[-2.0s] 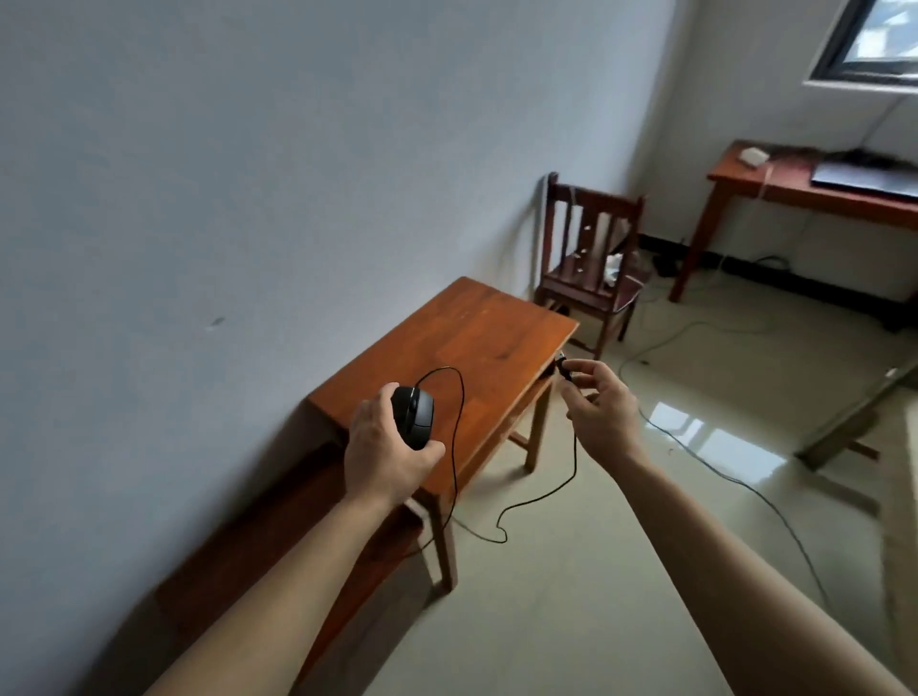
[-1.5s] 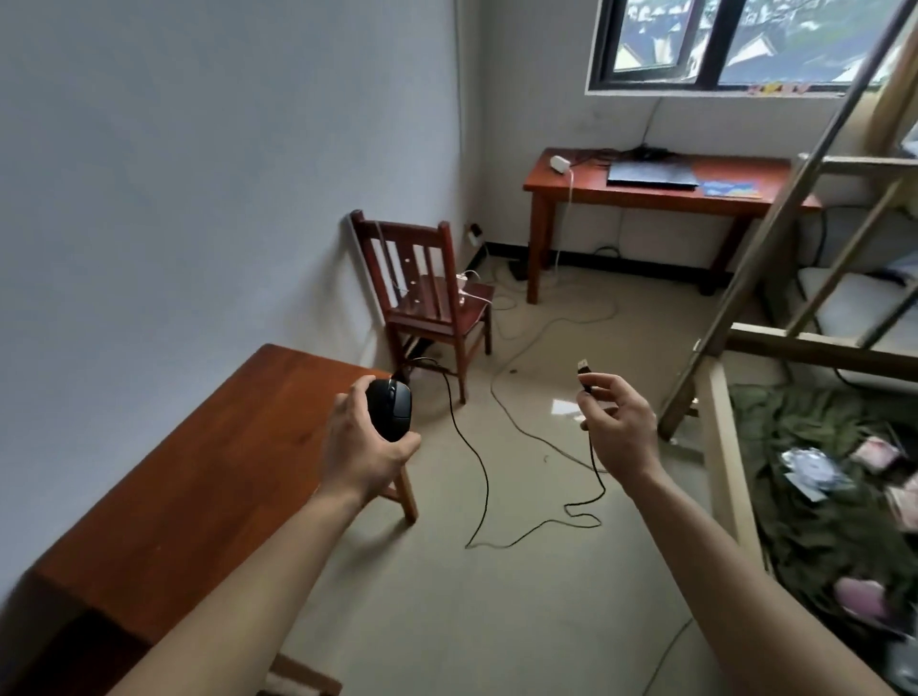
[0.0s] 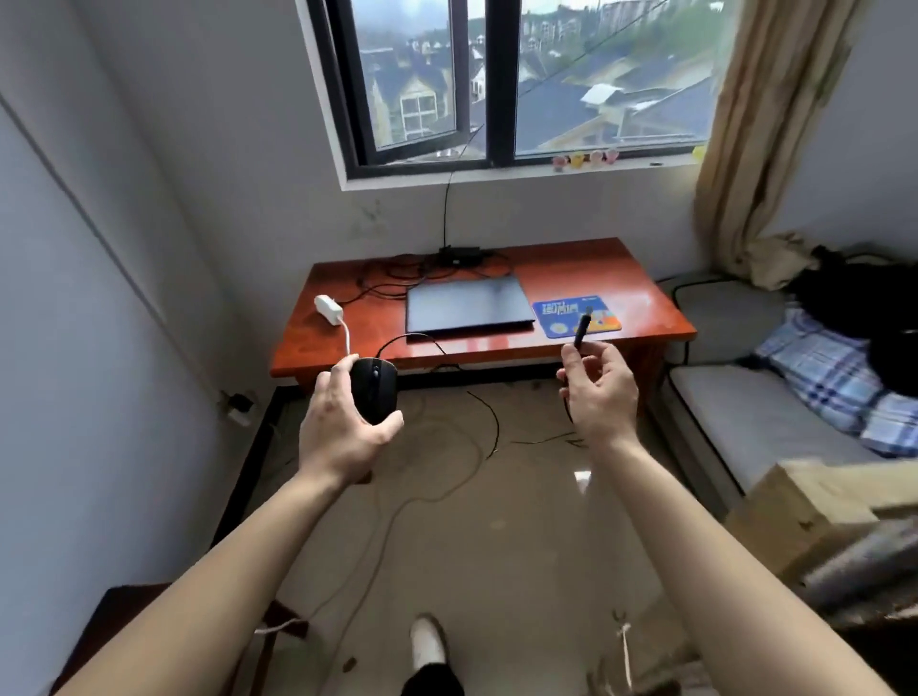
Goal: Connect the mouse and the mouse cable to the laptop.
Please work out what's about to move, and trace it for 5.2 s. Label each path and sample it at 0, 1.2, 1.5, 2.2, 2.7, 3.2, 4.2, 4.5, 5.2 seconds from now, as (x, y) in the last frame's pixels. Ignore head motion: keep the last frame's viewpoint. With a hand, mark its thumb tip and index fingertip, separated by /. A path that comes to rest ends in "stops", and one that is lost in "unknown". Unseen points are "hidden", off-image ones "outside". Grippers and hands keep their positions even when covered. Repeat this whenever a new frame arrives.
black wired mouse: (373, 389) (523, 96) (508, 221) (551, 298) (569, 308) stops
black mouse cable with USB plug: (581, 330) (632, 37) (575, 187) (588, 274) (625, 270) (548, 213) (446, 289) (443, 292) (434, 297)
left hand: (401, 413)/(357, 356) (536, 104)/(508, 92) (521, 226)/(497, 215) (563, 295)/(542, 294) (582, 299)/(553, 301) (489, 272)/(472, 272) (409, 279)/(407, 283) (403, 278)/(402, 283) (404, 286)/(404, 287)
right hand: (567, 342)/(571, 351) (621, 52)/(624, 53) (571, 194)/(572, 196) (591, 277)/(594, 281) (626, 272)/(628, 278) (557, 209)/(555, 210) (450, 287)/(441, 290) (447, 291)/(439, 291) (435, 293)/(434, 295)

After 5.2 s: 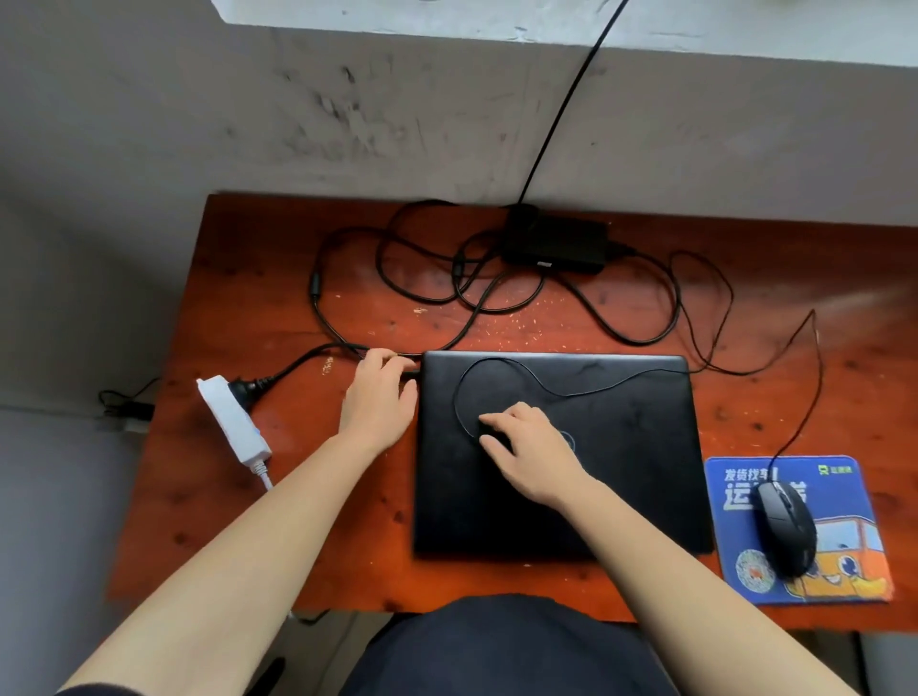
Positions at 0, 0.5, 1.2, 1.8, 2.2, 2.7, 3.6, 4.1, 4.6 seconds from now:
black mouse cable with USB plug: (480, 435) (487, 457) (341, 417) (375, 436) (377, 439) (387, 440) (401, 447) (404, 441) (405, 439)
left hand: (410, 379)/(410, 367) (486, 431)/(469, 441) (327, 411)/(329, 418) (360, 437)/(358, 421) (363, 442)/(365, 428) (375, 428)/(352, 422) (388, 447)/(387, 434) (392, 440)/(392, 433) (395, 435)/(398, 433)
right hand: (485, 434)/(480, 412) (550, 466)/(542, 433) (463, 424)/(461, 393) (441, 377)/(450, 341) (455, 403)/(463, 366) (455, 403)/(463, 366) (466, 417)/(468, 376) stops

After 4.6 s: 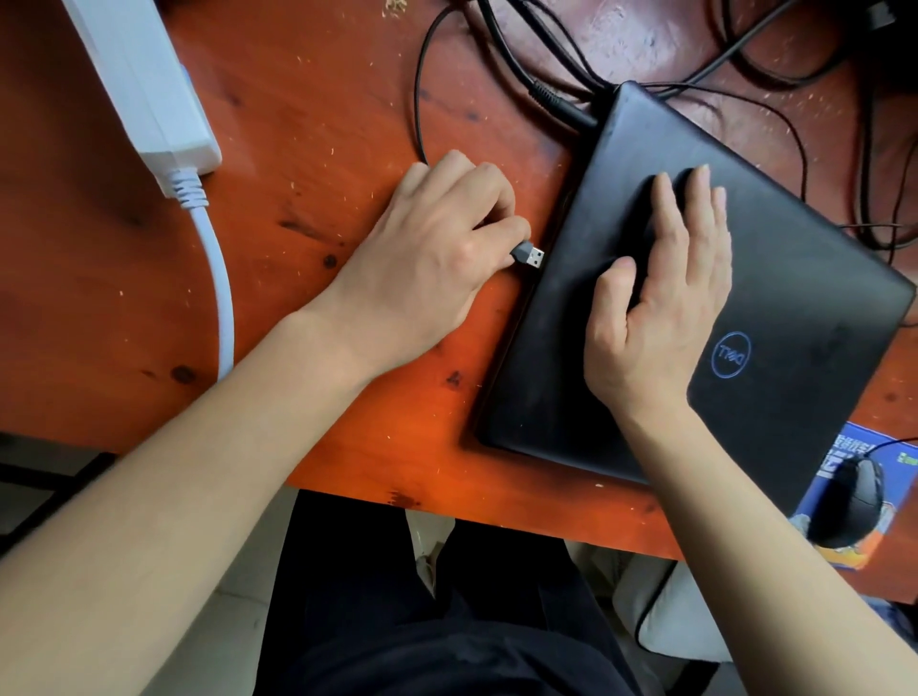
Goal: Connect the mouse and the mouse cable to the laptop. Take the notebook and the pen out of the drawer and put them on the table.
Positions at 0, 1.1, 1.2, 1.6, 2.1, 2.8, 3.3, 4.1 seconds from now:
black mouse cable with USB plug: (528, 254) (527, 264) (541, 268) (554, 290) (554, 290) hidden hidden hidden
left hand: (507, 236)/(500, 233) (511, 266)/(521, 240) (519, 282)/(536, 242) unknown

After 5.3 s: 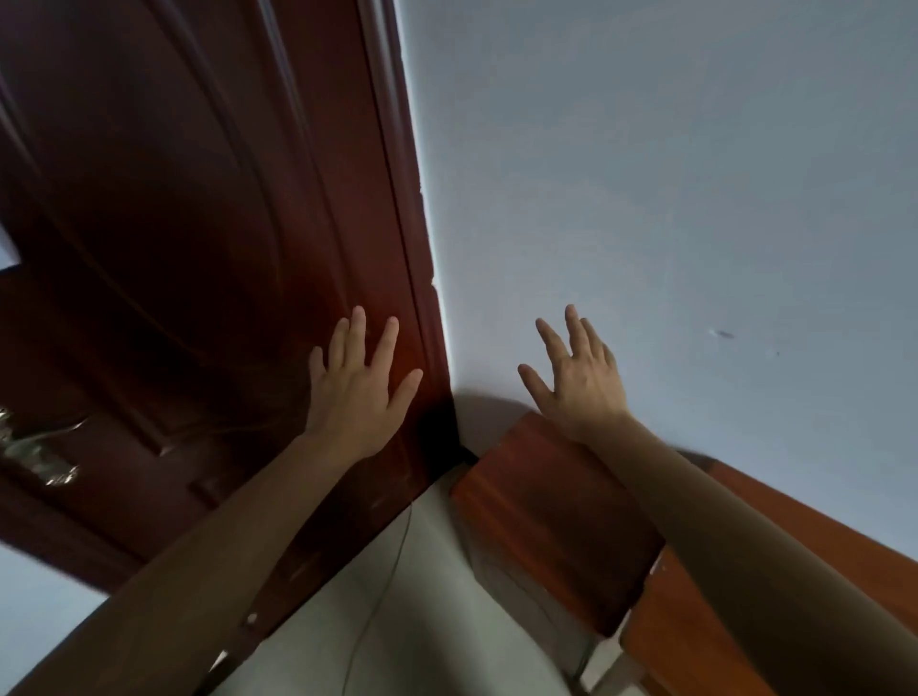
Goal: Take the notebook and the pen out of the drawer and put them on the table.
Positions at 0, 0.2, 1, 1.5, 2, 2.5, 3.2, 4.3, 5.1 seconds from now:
wooden drawer: (524, 588) (524, 588) (524, 588) (524, 588) (514, 582) (509, 597) (495, 615) (496, 598) (494, 594)
pen with black cap: hidden hidden hidden hidden hidden (485, 536) (485, 536) (485, 536) (500, 554)
left hand: (413, 370)/(386, 319) (424, 325)/(404, 286) (471, 465)/(459, 434) (463, 532)/(453, 505) (464, 528)/(468, 518) (446, 563)/(443, 545) (445, 580)/(444, 587) (455, 572)/(454, 571) (472, 561)/(473, 532)
right hand: (526, 367)/(545, 321) (525, 335)/(547, 297) (533, 542)/(554, 549) (531, 620)/(563, 635) (555, 622)/(580, 623) (531, 641)/(549, 652) (518, 669)/(522, 681) (538, 654)/(580, 678) (526, 627)/(528, 623)

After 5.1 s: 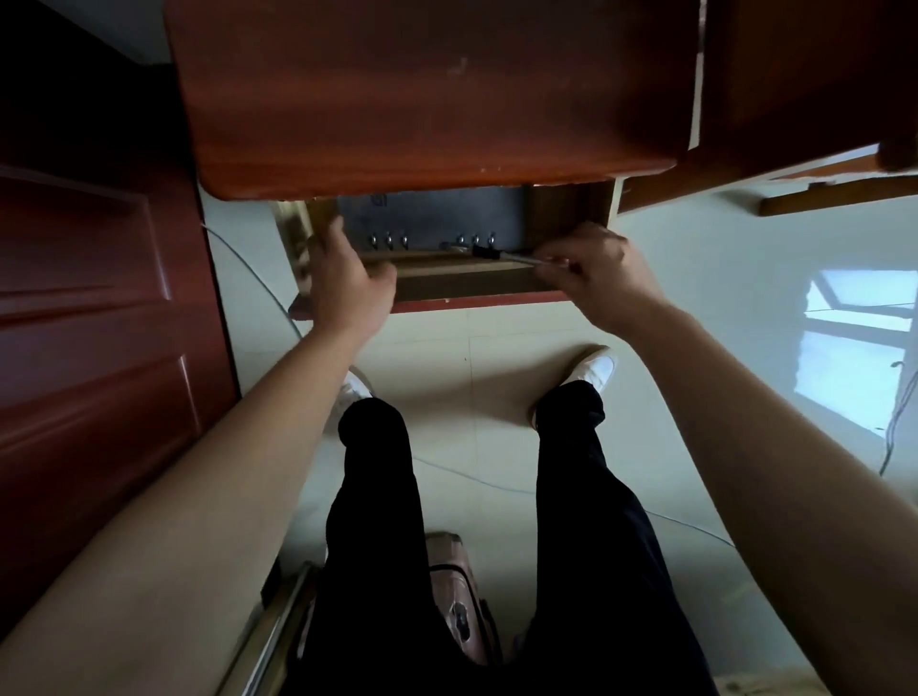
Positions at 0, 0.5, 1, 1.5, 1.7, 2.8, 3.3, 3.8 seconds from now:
wooden drawer: (452, 261) (452, 261) (452, 261) (452, 261) (452, 261) (453, 250) (455, 241) (455, 195)
gray ring-bound notebook: (430, 218) (436, 219) (449, 224) (439, 268) (414, 319) (309, 45) stops
pen with black cap: (505, 257) (532, 179) (535, 64) (538, 62) (540, 60) (570, 64) stops
left hand: (389, 259)/(342, 215) (396, 234)/(357, 215) (392, 229)/(376, 224) (371, 262)/(367, 260) (314, 285)/(321, 280) (368, 193)/(325, 286) (367, 199)/(359, 240) (308, 133)/(323, 150)
right hand: (544, 265)/(538, 255) (588, 178)/(589, 167) (600, 115)/(591, 103) (604, 114)/(594, 105) (601, 114)/(593, 103) (584, 247)/(685, 242) (575, 257)/(573, 252) (578, 138)/(579, 129)

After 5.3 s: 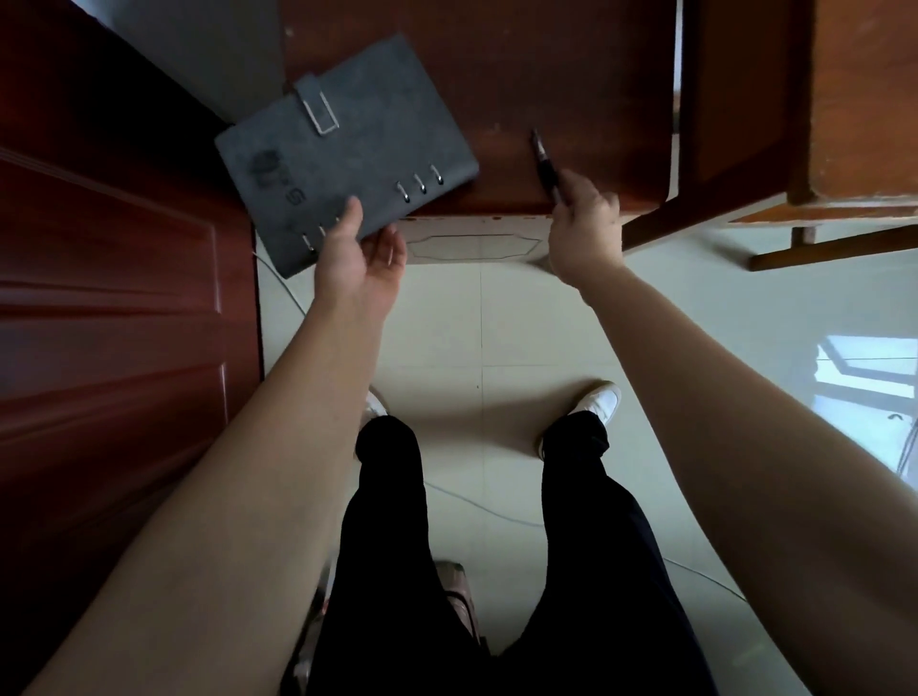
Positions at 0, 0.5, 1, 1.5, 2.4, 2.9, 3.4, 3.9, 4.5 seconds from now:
gray ring-bound notebook: (347, 152) (413, 200) outside outside outside outside outside outside outside
pen with black cap: (548, 172) (769, 125) outside outside outside outside outside outside outside
left hand: (366, 197)/(379, 212) (332, 147)/(361, 145) unknown
right hand: (569, 209)/(564, 171) (744, 157)/(706, 164) outside outside outside outside outside outside outside

